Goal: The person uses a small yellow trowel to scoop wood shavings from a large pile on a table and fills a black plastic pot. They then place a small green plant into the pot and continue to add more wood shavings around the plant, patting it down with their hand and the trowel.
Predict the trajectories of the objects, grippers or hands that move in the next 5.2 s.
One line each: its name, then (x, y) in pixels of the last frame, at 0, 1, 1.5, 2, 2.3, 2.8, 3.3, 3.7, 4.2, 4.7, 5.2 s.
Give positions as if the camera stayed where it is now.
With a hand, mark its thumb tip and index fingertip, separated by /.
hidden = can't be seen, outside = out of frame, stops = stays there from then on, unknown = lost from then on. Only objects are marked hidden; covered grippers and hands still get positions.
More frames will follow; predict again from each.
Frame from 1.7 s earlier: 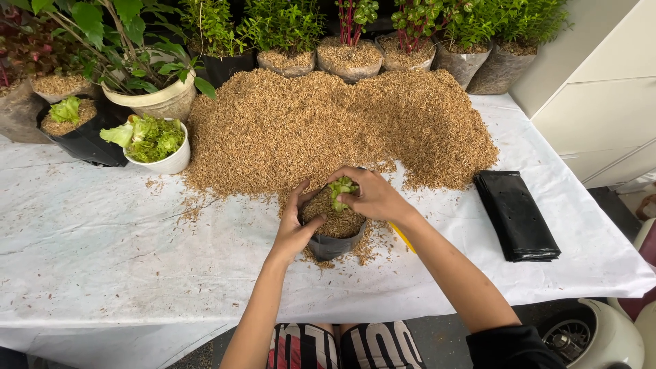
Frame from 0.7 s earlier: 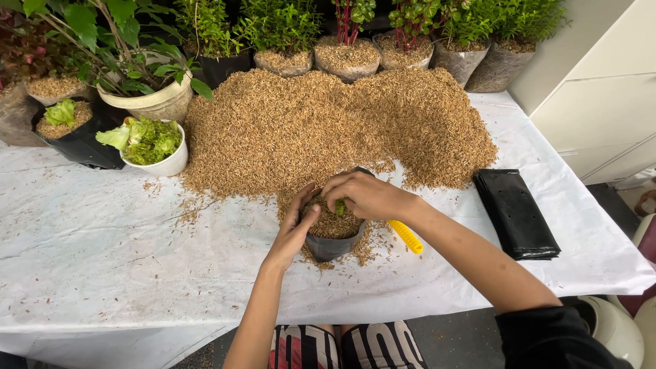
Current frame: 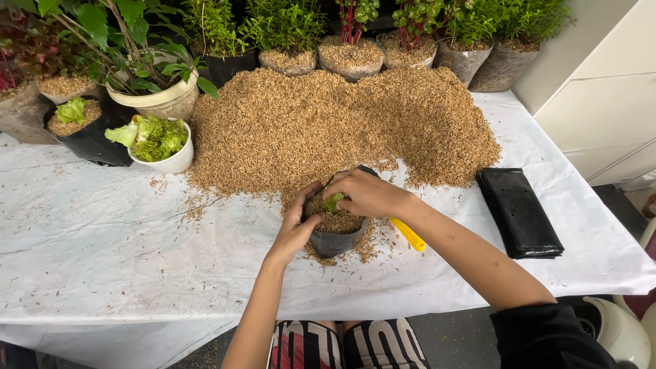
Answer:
trowel with yellow handle and black blade: (397, 222) (397, 222) (397, 222) (393, 213) (392, 209) (391, 204) (406, 197) (382, 165) (378, 159) (411, 189) (407, 207)
left hand: (323, 216)/(320, 182) (329, 210)/(333, 195) (322, 204)/(324, 201) (319, 205)/(323, 203) (322, 210)/(328, 207) (315, 209)/(326, 206) (317, 209)/(327, 204) (315, 211)/(324, 204) (315, 211)/(324, 203) (312, 209)/(324, 204) (309, 213)/(323, 206)
right hand: (338, 206)/(324, 200) (335, 202)/(346, 186) (344, 202)/(338, 198) (343, 207)/(339, 205) (348, 197)/(341, 193) (394, 226)/(400, 213) (412, 216)/(415, 206) (382, 185)/(388, 175) (381, 183)/(386, 173) (421, 214)/(419, 195) (422, 221)/(419, 204)

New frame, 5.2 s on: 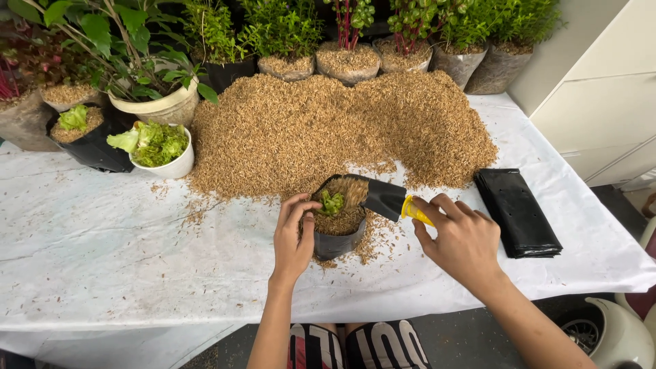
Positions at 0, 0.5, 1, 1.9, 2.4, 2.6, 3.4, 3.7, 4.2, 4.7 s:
trowel with yellow handle and black blade: (401, 205) (418, 190) (372, 170) (382, 163) (371, 160) (376, 161) (384, 162) (380, 160) (374, 161) (370, 158)
left hand: (307, 215)/(321, 208) (308, 217)/(322, 207) (311, 220)/(319, 208) (308, 200)/(316, 192) (371, 247)/(290, 229) (364, 242)/(288, 215) (296, 163)/(320, 180) (290, 163)/(313, 181) (285, 174)/(306, 187) (292, 182)/(301, 179)
right hand: (418, 222)/(415, 205) (429, 208)/(429, 193) (376, 180)/(380, 171) (396, 176)/(389, 163) (387, 171)/(376, 160) (389, 172)/(379, 160) (400, 175)/(390, 160) (397, 173)/(388, 157) (391, 172)/(380, 157) (388, 168)/(375, 152)

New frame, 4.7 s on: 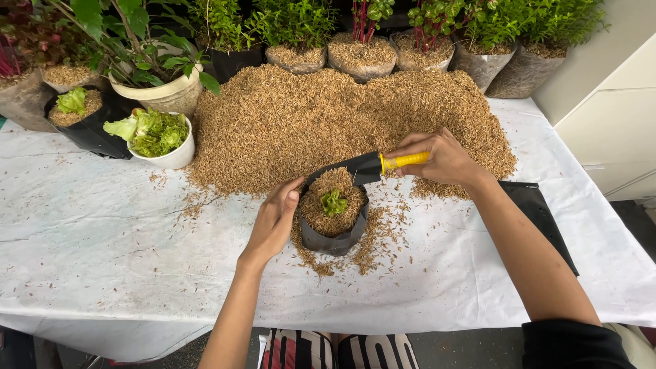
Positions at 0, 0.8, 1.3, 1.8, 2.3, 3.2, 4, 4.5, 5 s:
trowel with yellow handle and black blade: (378, 165) (405, 150) (384, 183) (378, 166) (437, 213) (391, 246) (368, 236) (363, 229) (425, 209)
left hand: (292, 187)/(304, 181) (331, 199)/(338, 188) (302, 204)/(308, 180) (326, 245)/(312, 208) (324, 259)/(329, 235) (302, 244)/(310, 216) (289, 241)/(289, 202) (301, 245)/(284, 204) (349, 243)/(350, 236)
right hand: (398, 175)/(384, 157) (416, 164)/(413, 150) (395, 189)/(392, 182) (388, 176)/(386, 165) (458, 229)/(448, 207) (411, 253)/(398, 239) (392, 244)/(378, 235) (387, 233)/(377, 249) (439, 226)/(437, 213)

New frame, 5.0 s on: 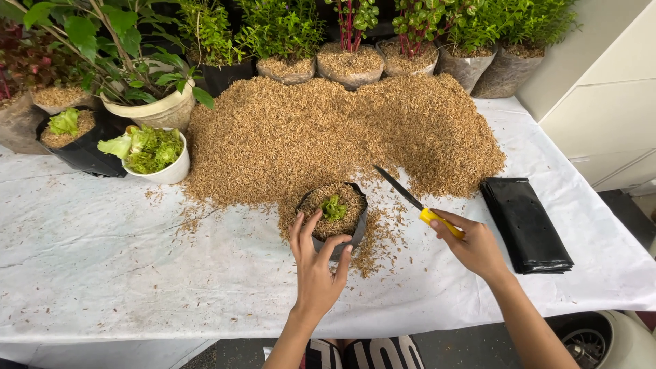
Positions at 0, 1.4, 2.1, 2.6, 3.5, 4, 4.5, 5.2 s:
trowel with yellow handle and black blade: (421, 210) (371, 177) (386, 176) (392, 175) (387, 174) (386, 179) (386, 181) (396, 227)
left hand: (349, 248)/(350, 240) (323, 253)/(292, 198) (337, 256)/(304, 188) (345, 261)/(294, 185) (352, 246)/(325, 196) (349, 244)/(307, 186) (346, 242)/(303, 185) (344, 257)/(296, 188)
right hand: (436, 225)/(433, 213) (381, 187)/(376, 174) (404, 188)/(397, 171) (409, 185)/(401, 167) (406, 184)/(400, 169) (404, 190)/(399, 179) (402, 194)/(396, 183) (406, 246)/(410, 226)

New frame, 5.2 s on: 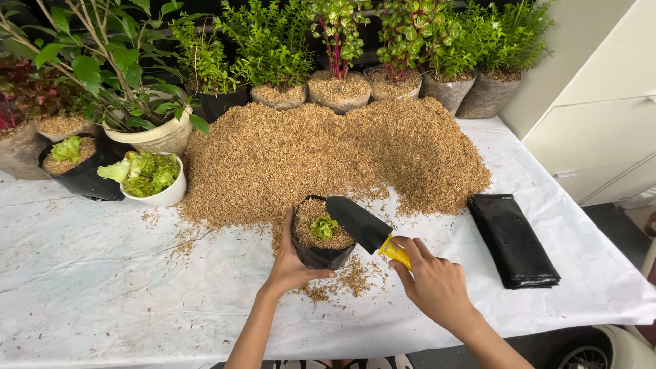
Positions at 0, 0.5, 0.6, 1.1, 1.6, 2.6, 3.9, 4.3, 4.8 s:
small green lettuce seedling: (323, 228) (325, 233) (321, 234) (308, 227) stops
trowel with yellow handle and black blade: (384, 243) (376, 251) (375, 252) (381, 259) (377, 264) (367, 257) (346, 280) (343, 280) (336, 271)
left hand: (334, 274)/(288, 207) (344, 275)/(281, 225) (337, 277)/(280, 223) (324, 203)/(329, 200) (299, 200)/(308, 194) (326, 225)/(314, 189) (331, 225)/(321, 190) stops
right hand: (394, 262)/(398, 242) (388, 272)/(379, 247) (388, 274)/(380, 248) (395, 281)/(386, 254) (392, 283)/(383, 256) (378, 277)/(371, 250) (363, 297)/(350, 270) (354, 300)/(342, 270) (348, 289)/(335, 263)

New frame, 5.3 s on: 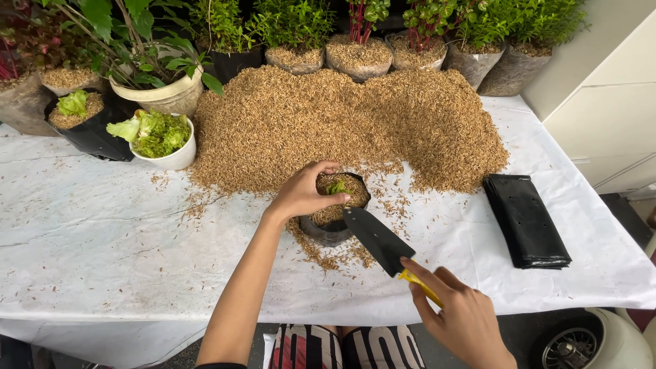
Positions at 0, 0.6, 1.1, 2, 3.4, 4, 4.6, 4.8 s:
black plastic grow bag pot: (333, 208) (334, 208) (335, 209) (331, 209) (329, 200) (330, 200) (324, 197) (324, 194)
trowel with yellow handle and black blade: (400, 268) (391, 261) (402, 259) (397, 233) (392, 205) (386, 190) (385, 194) (386, 198)
left hand: (350, 198)/(339, 164) (350, 198)/(339, 164) (350, 199)/(338, 165) (351, 201)/(333, 157) (337, 244)/(286, 178) (368, 230)/(300, 208) (341, 229)/(286, 183) (334, 230)/(295, 174)
right hand: (416, 289)/(403, 258) (408, 281)/(396, 252) (416, 278)/(403, 248) (413, 253)/(401, 224) (408, 219)/(395, 204) (398, 200)/(383, 187) (398, 206)/(383, 193) (398, 207)/(383, 193)

